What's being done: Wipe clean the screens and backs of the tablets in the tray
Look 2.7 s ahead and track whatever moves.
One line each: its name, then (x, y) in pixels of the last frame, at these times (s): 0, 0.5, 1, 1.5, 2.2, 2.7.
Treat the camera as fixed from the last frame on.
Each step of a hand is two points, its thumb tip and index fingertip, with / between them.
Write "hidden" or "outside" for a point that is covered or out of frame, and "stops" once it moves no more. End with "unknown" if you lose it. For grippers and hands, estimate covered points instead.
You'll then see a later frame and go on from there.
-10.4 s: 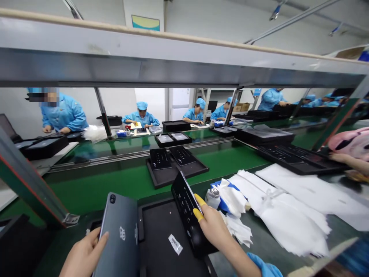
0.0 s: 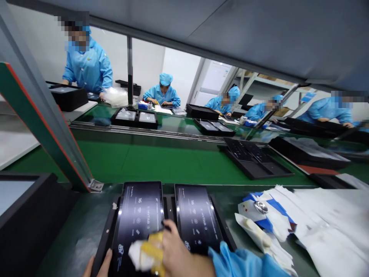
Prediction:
white wiping cloth: (140, 255) (124, 181) (128, 187) (128, 237) (116, 255) (146, 206)
right hand: (152, 251)/(139, 242) (128, 190)/(127, 181) (132, 202)/(130, 191) (139, 241)/(128, 226) (128, 273)/(118, 253) (154, 218)/(148, 203)

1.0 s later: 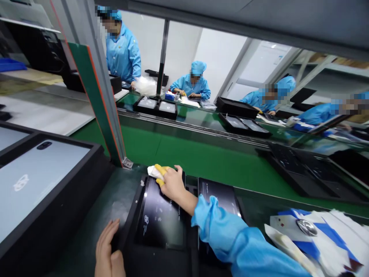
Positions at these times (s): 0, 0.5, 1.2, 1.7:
white wiping cloth: (155, 172) (154, 214) (142, 225) (171, 192)
left hand: (114, 248)/(116, 225) (105, 253)/(112, 228) (105, 249)/(113, 228) (150, 247)/(142, 217)
right hand: (158, 185)/(156, 176) (163, 220)/(155, 204) (152, 243)/(144, 224) (177, 205)/(172, 190)

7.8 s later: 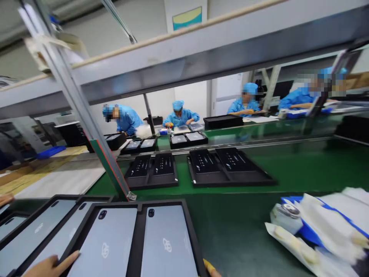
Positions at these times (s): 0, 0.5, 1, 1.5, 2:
black foam tray: hidden (180, 241) (194, 235) (199, 231) (199, 231)
light blue tablet: hidden (150, 239) (162, 244) (164, 237) (177, 231)
light blue tablet: hidden (211, 253) (221, 253) (223, 244) (236, 239)

